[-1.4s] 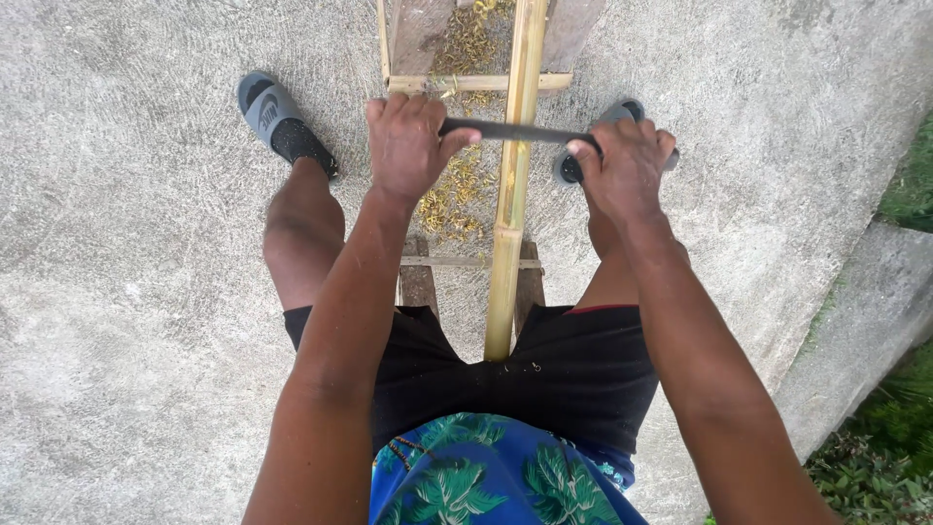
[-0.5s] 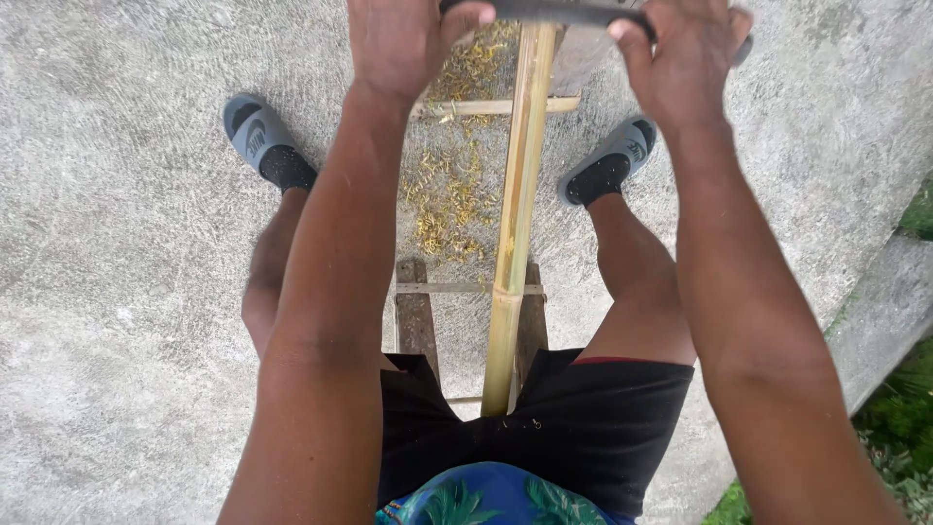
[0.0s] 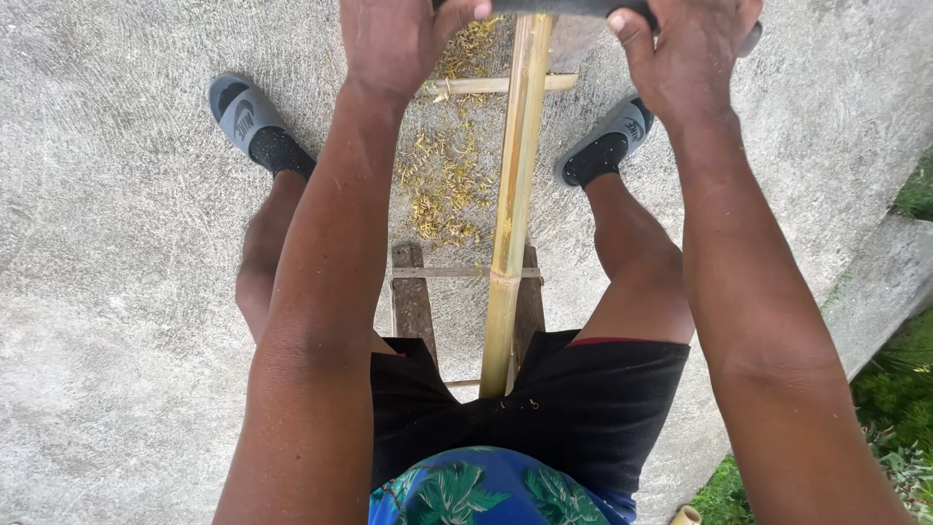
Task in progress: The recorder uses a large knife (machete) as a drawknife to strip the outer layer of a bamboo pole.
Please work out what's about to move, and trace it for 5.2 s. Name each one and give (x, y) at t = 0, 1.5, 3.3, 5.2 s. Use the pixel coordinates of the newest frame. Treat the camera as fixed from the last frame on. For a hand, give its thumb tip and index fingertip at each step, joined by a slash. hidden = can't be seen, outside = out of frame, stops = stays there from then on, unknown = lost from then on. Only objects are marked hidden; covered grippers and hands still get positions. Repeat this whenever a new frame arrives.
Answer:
right hand: (622, 25)/(637, 22) outside unknown

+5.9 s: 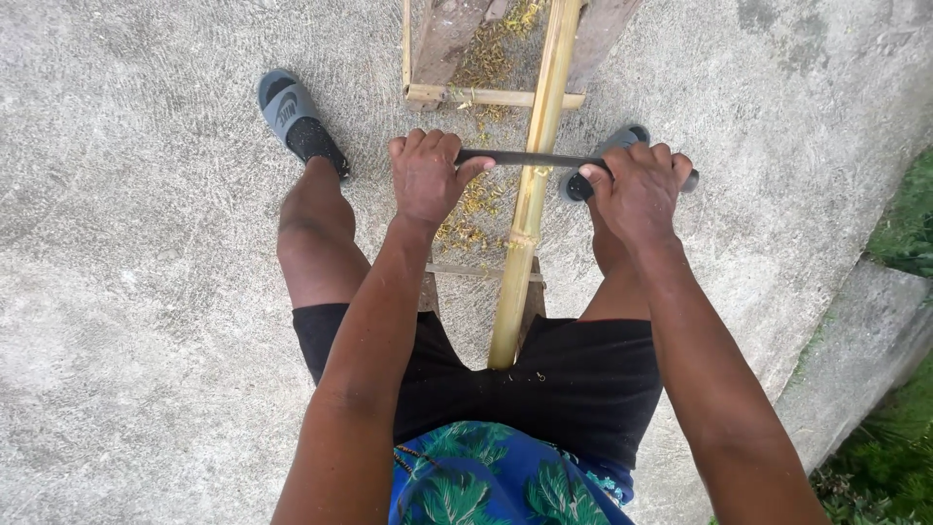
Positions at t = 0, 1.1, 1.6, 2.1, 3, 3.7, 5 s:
dark-bladed machete: (551, 160) (532, 238) (567, 51) (562, 1) (537, 251) (545, 208) (534, 209)
left hand: (494, 166)/(453, 163) (476, 243)/(436, 245) (523, 48)/(474, 40) outside (496, 253)/(454, 251) (504, 214)/(465, 202) (492, 209)/(448, 207)
right hand: (580, 170)/(604, 170) (566, 238)/(587, 239) (600, 71)/(616, 82) (607, 20)/(620, 22) (568, 252)/(582, 248) (570, 226)/(583, 230) (566, 215)/(584, 217)

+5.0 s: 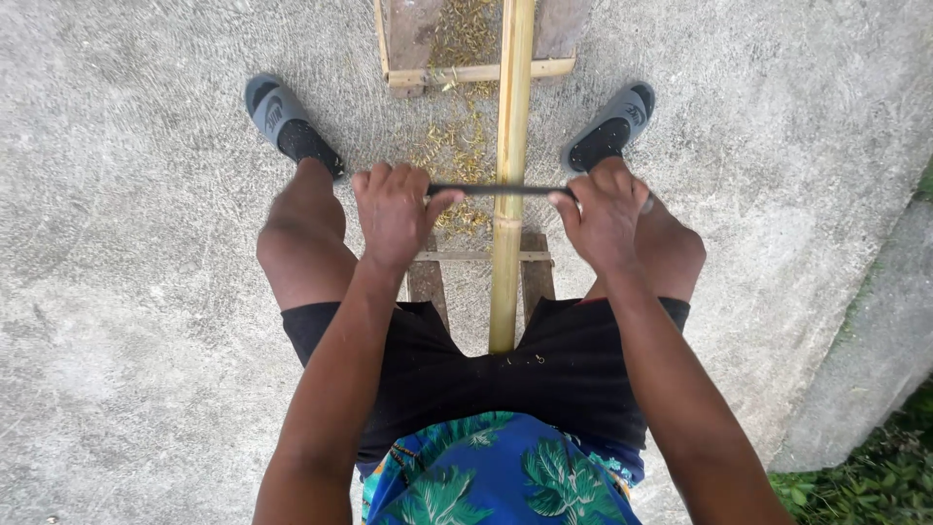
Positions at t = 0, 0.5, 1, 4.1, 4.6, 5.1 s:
dark-bladed machete: (513, 190) (517, 200) (514, 205) outside (537, 72) (524, 194)
right hand: (550, 192)/(571, 192) (552, 203)/(572, 203) (552, 212)/(567, 216) outside (580, 78)/(606, 86) (563, 202)/(589, 197)

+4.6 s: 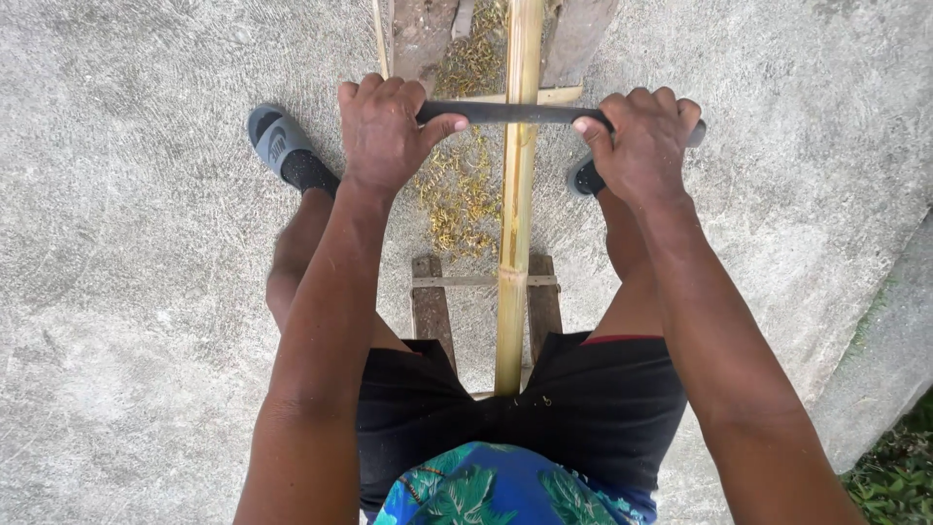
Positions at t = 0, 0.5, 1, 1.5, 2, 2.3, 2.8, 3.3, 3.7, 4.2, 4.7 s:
dark-bladed machete: (528, 114) (517, 233) (536, 142) outside (546, 91) (536, 160) (523, 248) (538, 75) (531, 47) (515, 143) (513, 160)
left hand: (469, 127)/(418, 112) (459, 249)/(414, 241) (471, 158)/(427, 150) (479, 10)/(436, 2) (476, 117)/(437, 112) (473, 183)/(433, 177) (469, 270)/(433, 263) (467, 107)/(433, 113) (462, 95)/(427, 106) (453, 174)/(419, 178) (450, 189)/(415, 186)
right hand: (571, 119)/(597, 126) (557, 240)/(582, 234) (581, 153)/(602, 161) outside (587, 96)/(611, 89) (576, 168)/(598, 157) (564, 251)/(584, 241) (581, 77)/(609, 75) (569, 46)/(598, 30) (550, 142)/(575, 129) (548, 160)/(574, 152)

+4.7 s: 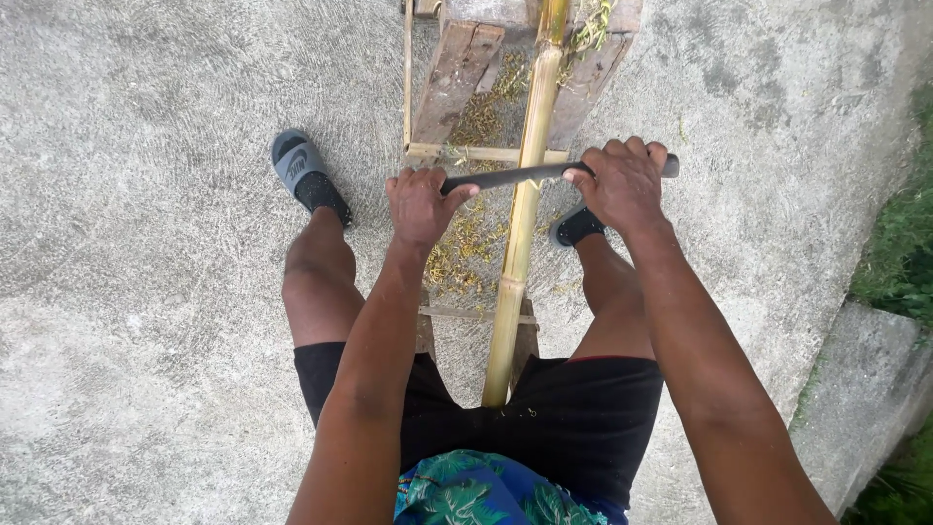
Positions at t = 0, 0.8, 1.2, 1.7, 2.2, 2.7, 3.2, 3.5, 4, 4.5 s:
dark-bladed machete: (535, 172) (527, 220) (541, 199) (538, 203) (539, 270) (557, 276) (603, 230) (625, 202) (587, 148) (578, 57)
bamboo pole: (532, 155) (532, 155) (532, 155) (532, 155) (532, 155) (532, 155) (532, 155) (557, 157) (539, 152) (539, 152)
left hand: (479, 190)/(444, 188) (473, 235)/(438, 237) (490, 208)/(452, 203) (481, 218)/(447, 215) (486, 282)/(453, 277) (504, 293)/(467, 263) (558, 285)/(551, 284) (563, 279)/(531, 273) (542, 122)/(514, 99) (531, 53)/(493, 41)
right hand: (565, 174)/(586, 172) (558, 224)/(576, 223) (574, 206)/(592, 207) (563, 209)/(582, 209) (567, 277)/(582, 275) (586, 292)/(597, 295) (629, 280)/(632, 284) (643, 249)/(646, 263) (602, 168)/(613, 180) (600, 72)/(621, 88)

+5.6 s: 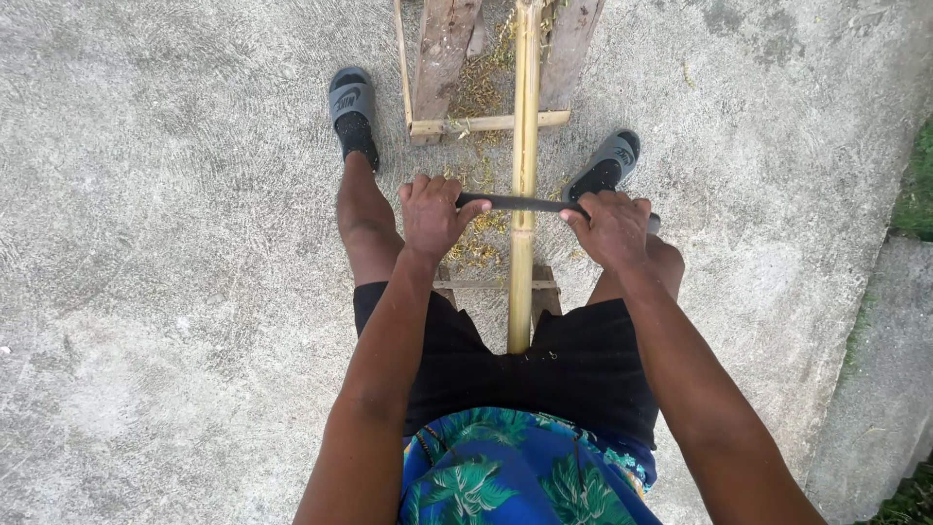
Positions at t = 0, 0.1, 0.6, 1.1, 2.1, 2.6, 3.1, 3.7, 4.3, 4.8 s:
dark-bladed machete: (536, 204) (538, 224) (539, 280) (544, 259) (536, 211) (542, 75) (537, 60) (540, 254) (537, 193) (547, 241)
left hand: (492, 207)/(458, 200) (494, 230)/(459, 224) (483, 282)/(465, 275) (471, 247)/(453, 258) (454, 210)/(443, 223) (458, 86)/(449, 97) (447, 73)/(443, 79) (461, 273)/(455, 276) (457, 210)/(449, 221) (459, 246)/(452, 254)
right hand: (560, 213)/(580, 215) (561, 236)/(581, 237) (581, 290)/(587, 272) (589, 242)/(606, 253) (585, 198)/(602, 203) (611, 60)/(621, 66) unknown

